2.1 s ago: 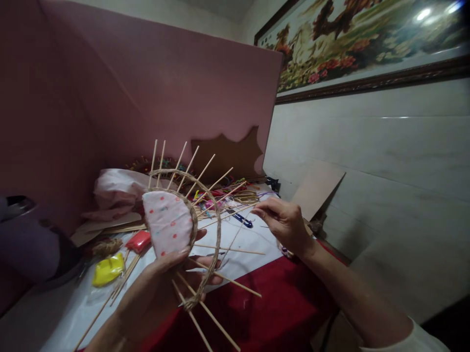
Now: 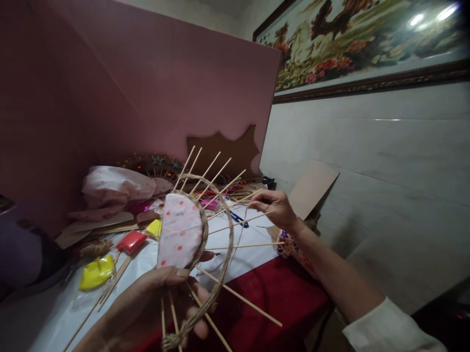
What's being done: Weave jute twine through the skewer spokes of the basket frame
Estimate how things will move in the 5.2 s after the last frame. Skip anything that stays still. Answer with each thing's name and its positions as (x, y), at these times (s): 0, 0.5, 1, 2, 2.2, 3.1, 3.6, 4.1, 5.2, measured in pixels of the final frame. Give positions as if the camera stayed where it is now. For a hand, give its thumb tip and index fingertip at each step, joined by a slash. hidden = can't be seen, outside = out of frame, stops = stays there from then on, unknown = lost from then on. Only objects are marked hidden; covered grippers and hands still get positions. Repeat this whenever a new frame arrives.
skewer basket frame with polka-dot base: (194, 235) (197, 237) (198, 239) (207, 248) (208, 248) (208, 250) (215, 256) (215, 257) hidden
jute twine strand: (242, 227) (237, 215) (243, 220) (251, 214) (246, 211) (252, 198) (243, 194) (255, 202) (249, 189)
left hand: (192, 274)/(213, 283) (191, 278)/(215, 280) (197, 279)/(208, 305) (190, 273)/(207, 271) unknown
right hand: (248, 202)/(251, 205) (239, 197)/(244, 200) (250, 190)/(255, 192) (249, 191)/(255, 193) (240, 197)/(245, 199) (255, 169)/(261, 173) (234, 176)/(243, 177) (251, 174)/(257, 174) (250, 168)/(253, 172)

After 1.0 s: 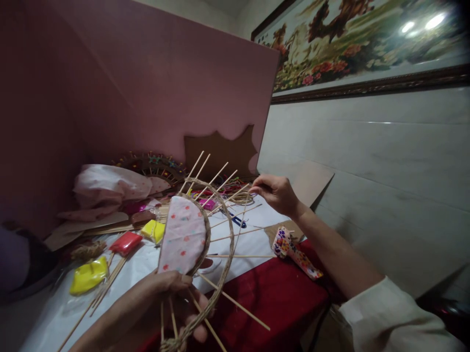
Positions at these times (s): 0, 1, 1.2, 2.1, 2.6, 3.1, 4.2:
skewer basket frame with polka-dot base: (196, 241) (205, 249) (206, 249) (206, 251) (214, 257) (213, 258) hidden
jute twine strand: (242, 220) (249, 214) (244, 211) (250, 198) (242, 194) (253, 203) (247, 189)
left hand: (195, 281)/(207, 308) (187, 276)/(205, 273) unknown
right hand: (249, 190)/(253, 192) (248, 191)/(253, 193) (238, 197)/(243, 199) (253, 169)/(259, 173) (233, 177)/(242, 178) (250, 174)/(255, 175) (248, 168)/(251, 172)

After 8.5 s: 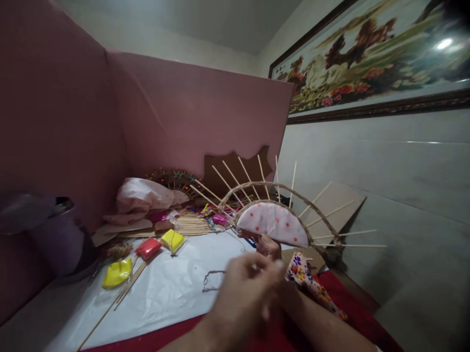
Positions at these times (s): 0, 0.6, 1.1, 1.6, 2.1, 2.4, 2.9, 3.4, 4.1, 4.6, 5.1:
jute twine strand: (234, 231) (209, 246) (207, 252) (211, 256) (211, 255) (213, 257) (198, 248) (197, 247) (194, 257) (202, 248) (205, 250)
left hand: (283, 258)/(274, 281) (199, 231)/(206, 234) (202, 238)/(208, 252) (204, 243)/(204, 248) (206, 243)/(208, 245) (208, 247)/(206, 252) (181, 238)/(179, 237) (182, 244)/(179, 250) (190, 245)/(191, 246) (193, 237)/(191, 238) (197, 242)/(195, 243)

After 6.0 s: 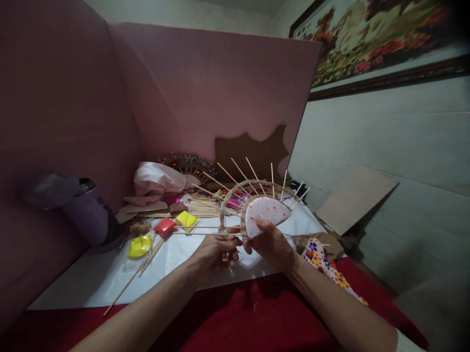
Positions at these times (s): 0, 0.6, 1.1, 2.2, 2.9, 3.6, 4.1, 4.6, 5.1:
skewer basket frame with polka-dot base: (261, 206) (274, 202) (273, 206) (278, 220) (277, 215) (272, 207) (268, 208) stops
jute twine strand: (229, 256) (234, 236) (232, 238) (221, 237) (219, 236) (230, 241) (226, 242) stops
left hand: (242, 242)/(242, 246) (221, 234)/(217, 224) (218, 233)/(219, 231) (217, 232)/(217, 235) (215, 233)/(215, 234) (221, 231)/(222, 236) (221, 231)/(219, 238) (220, 233)/(220, 241) (225, 233)/(220, 237)
right hand: (254, 219)/(243, 231) (257, 216)/(244, 215) (252, 222)/(242, 218) (245, 242)/(236, 233) (249, 232)/(241, 226) (254, 223)/(238, 219) (253, 225)/(236, 221) stops

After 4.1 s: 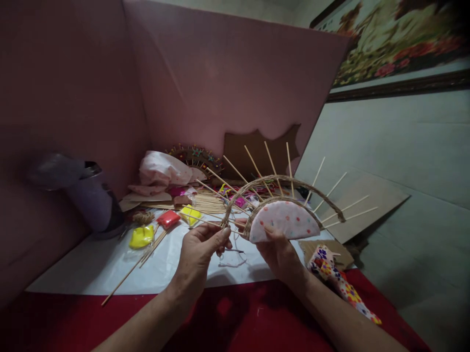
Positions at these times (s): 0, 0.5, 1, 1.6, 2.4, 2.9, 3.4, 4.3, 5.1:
skewer basket frame with polka-dot base: (281, 208) (280, 209) (280, 208) (280, 209) (280, 208) (278, 208) (270, 212) (263, 218) (263, 213)
jute twine strand: (234, 241) (232, 240) (232, 239) (233, 240) (234, 238) (232, 240) (233, 244) (226, 243) (209, 231)
left hand: (230, 228)/(227, 236) (229, 230)/(227, 239) (234, 231)/(227, 234) (221, 230)/(223, 239) (220, 226)/(220, 230) (221, 231)/(222, 219) (225, 229)/(225, 225) (223, 226)/(223, 228) (193, 209)/(193, 207)
right hand: (264, 225)/(246, 220) (262, 225)/(244, 220) (262, 225)/(244, 219) (260, 226)/(244, 221) (262, 225)/(246, 219) (264, 223)/(245, 221) (264, 226)/(247, 229) (264, 235)/(254, 249) (261, 228)/(253, 241)

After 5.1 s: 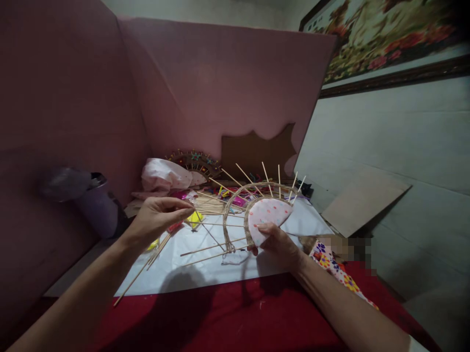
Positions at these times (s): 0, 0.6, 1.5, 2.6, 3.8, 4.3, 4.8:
skewer basket frame with polka-dot base: (260, 212) (256, 218) (252, 221) (252, 229) (257, 224) (274, 210) (279, 204)
jute twine strand: (209, 232) (218, 234) (209, 234) (217, 228) hidden (219, 200) (202, 169)
left hand: (193, 212)/(193, 210) (211, 215)/(210, 215) (203, 210)/(202, 211) (214, 213)/(209, 214) unknown
right hand: (258, 226)/(252, 239) (261, 236)/(253, 251) (254, 241)/(250, 255) (263, 248)/(251, 251) (265, 240)/(245, 235) (279, 221)/(263, 209) (283, 215)/(272, 205)

